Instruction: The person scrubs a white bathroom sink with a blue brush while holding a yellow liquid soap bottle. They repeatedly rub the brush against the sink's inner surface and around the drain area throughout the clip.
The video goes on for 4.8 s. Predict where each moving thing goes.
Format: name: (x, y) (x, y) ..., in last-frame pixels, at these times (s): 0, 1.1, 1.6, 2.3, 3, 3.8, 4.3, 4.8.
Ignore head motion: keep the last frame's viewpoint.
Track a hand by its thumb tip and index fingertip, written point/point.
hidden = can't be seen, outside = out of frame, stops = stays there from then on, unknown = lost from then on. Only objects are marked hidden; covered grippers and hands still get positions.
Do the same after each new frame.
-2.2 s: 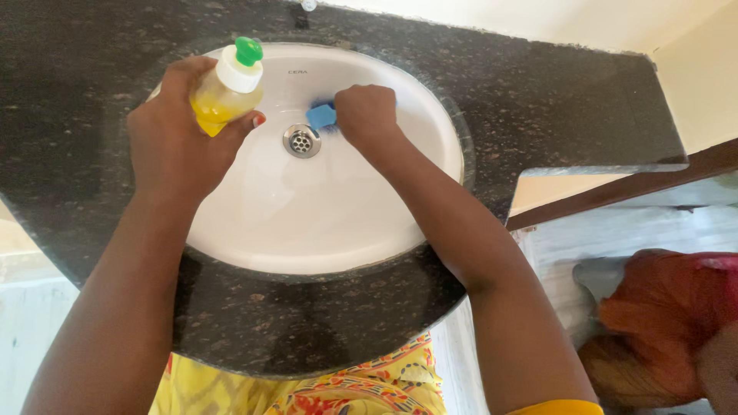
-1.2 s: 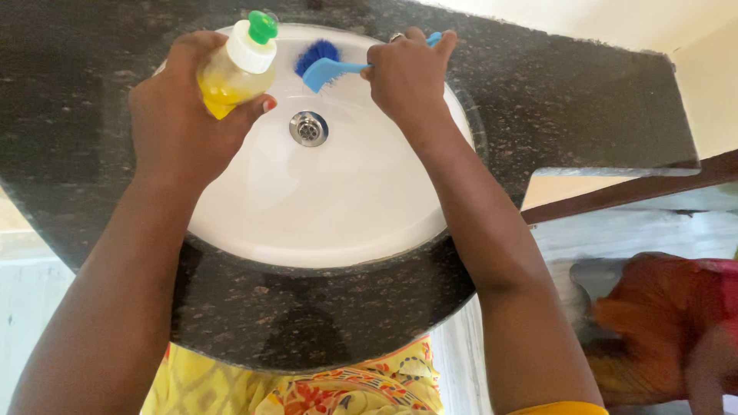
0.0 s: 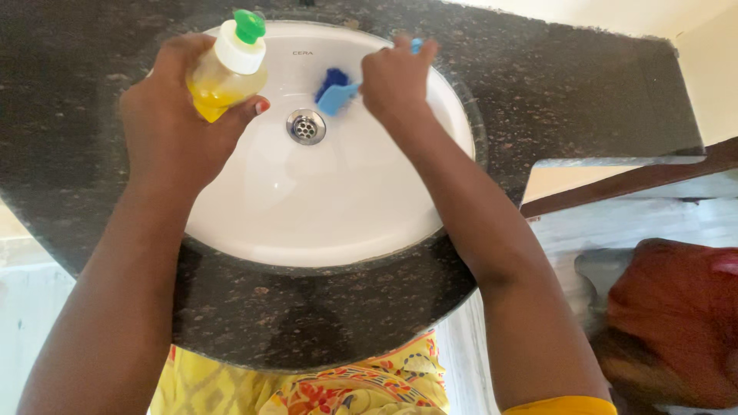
blue scrub brush: (343, 93) (377, 75) (394, 73) (364, 106) (364, 98) (394, 106) (357, 116) (333, 120)
right hand: (365, 86)/(378, 80) (399, 67)/(408, 63) (418, 61)/(430, 54) (392, 80)/(396, 72) (383, 86)/(399, 74) (406, 85)/(426, 71) (370, 103)/(387, 92) (353, 108)/(373, 104)

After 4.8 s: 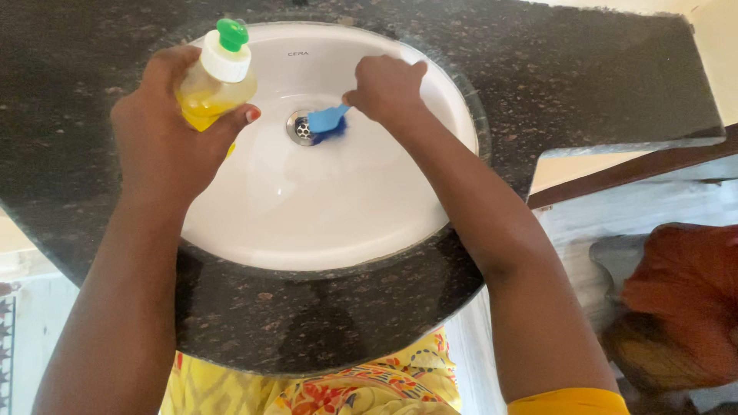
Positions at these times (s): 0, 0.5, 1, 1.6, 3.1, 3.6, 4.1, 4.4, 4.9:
blue scrub brush: (332, 116) (324, 124) (338, 125) (335, 124) (351, 133) (359, 134) (371, 126) (334, 137) (339, 138)
right hand: (351, 104)/(372, 98) (348, 113)/(367, 105) (358, 112)/(382, 102) (358, 110)/(380, 99) (371, 118)/(390, 102) (378, 116)/(399, 96) (387, 111)/(409, 95) (356, 122)/(378, 110) (362, 124)/(383, 110)

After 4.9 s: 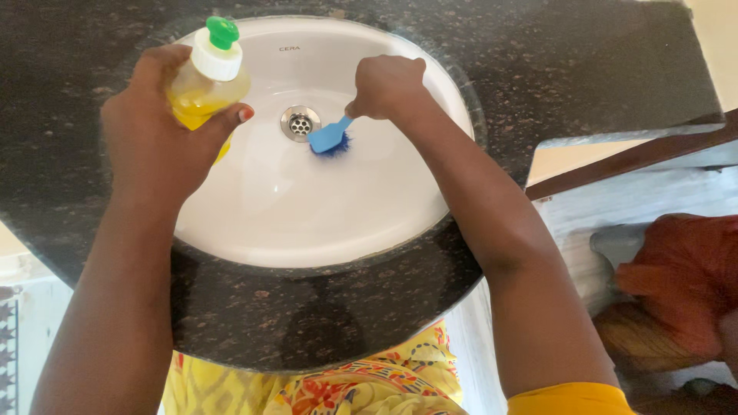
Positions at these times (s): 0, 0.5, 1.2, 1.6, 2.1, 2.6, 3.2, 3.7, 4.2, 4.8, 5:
blue scrub brush: (334, 133) (327, 131) (345, 136) (314, 125) (343, 138) (397, 120) (367, 150) (360, 137) (326, 158) (317, 150) (310, 160)
right hand: (357, 118)/(379, 103) (350, 116)/(372, 101) (365, 118)/(386, 99) (340, 113)/(362, 98) (364, 121)/(391, 111) (405, 106)/(428, 79) (382, 129)/(402, 112) (374, 124)/(392, 108) (345, 141)/(364, 129) (337, 136)/(356, 124) (332, 143)/(353, 128)

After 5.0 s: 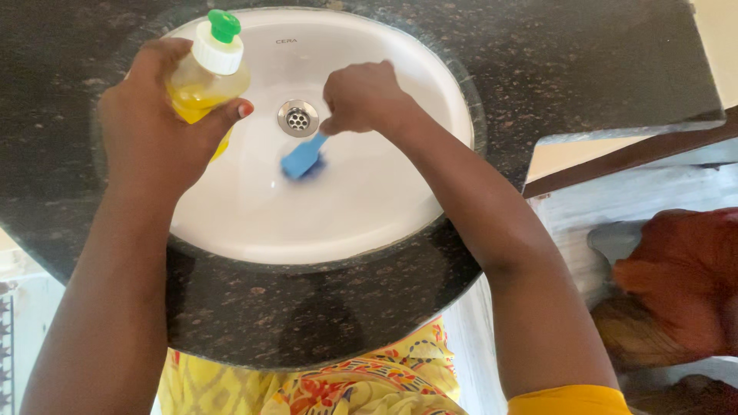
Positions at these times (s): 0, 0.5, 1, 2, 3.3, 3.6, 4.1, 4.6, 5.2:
blue scrub brush: (308, 152) (316, 129) (313, 128) (277, 170) (302, 125) (255, 185) (259, 182) (304, 124) (285, 140)
right hand: (330, 135)/(351, 121) (335, 118)/(350, 107) (333, 117)/(348, 108) (304, 150)/(325, 137) (323, 118)/(343, 108) (290, 162)/(312, 148) (293, 159)/(314, 143) (328, 113)/(338, 108) (309, 131)/(325, 120)

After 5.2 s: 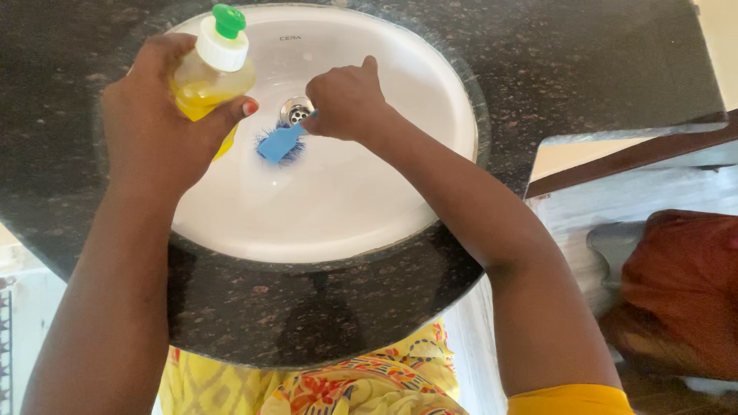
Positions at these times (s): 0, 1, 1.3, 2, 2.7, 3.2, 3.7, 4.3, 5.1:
yellow liquid soap bottle: (213, 77) (214, 79) (215, 79) (211, 76) (209, 77) (202, 71) stops
blue scrub brush: (287, 138) (294, 130) (270, 165) (291, 126) (265, 159) (278, 140) (278, 120) (294, 92) (242, 124)
left hand: (255, 109)/(191, 45) (256, 111)/(190, 45) (256, 112)/(190, 45) (250, 111)/(188, 42) (248, 110)/(184, 43) (247, 103)/(181, 43) (245, 97)/(177, 36) (250, 98)/(177, 34) (243, 96)/(178, 40)
right hand: (311, 130)/(328, 119) (315, 126)/(332, 116) (297, 149)/(319, 137) (311, 120)/(328, 112) (294, 144)/(315, 134) (303, 133)/(325, 126) (303, 117)/(321, 110) (316, 94)/(330, 97) (284, 115)/(286, 118)

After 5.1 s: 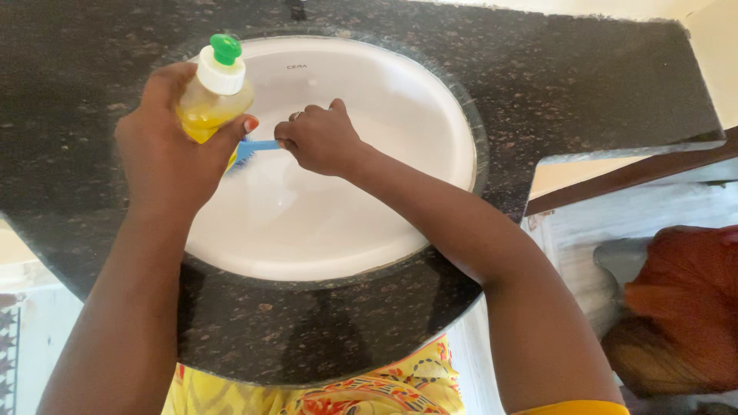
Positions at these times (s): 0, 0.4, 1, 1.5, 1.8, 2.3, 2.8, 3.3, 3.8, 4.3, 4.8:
blue scrub brush: (250, 148) (317, 135) (308, 144) (306, 115) (296, 118) (301, 116) (318, 138) (319, 132) (311, 138) (305, 139) (326, 135)
right hand: (290, 139)/(291, 141) (359, 124)/(352, 131) (352, 125)/(349, 134) (346, 114)/(342, 119) (325, 118)/(326, 120) (338, 118)/(333, 120) (355, 120)/(356, 126) (352, 125)/(353, 131) (348, 125)/(349, 131) (341, 128)/(343, 131) (351, 128)/(354, 131)

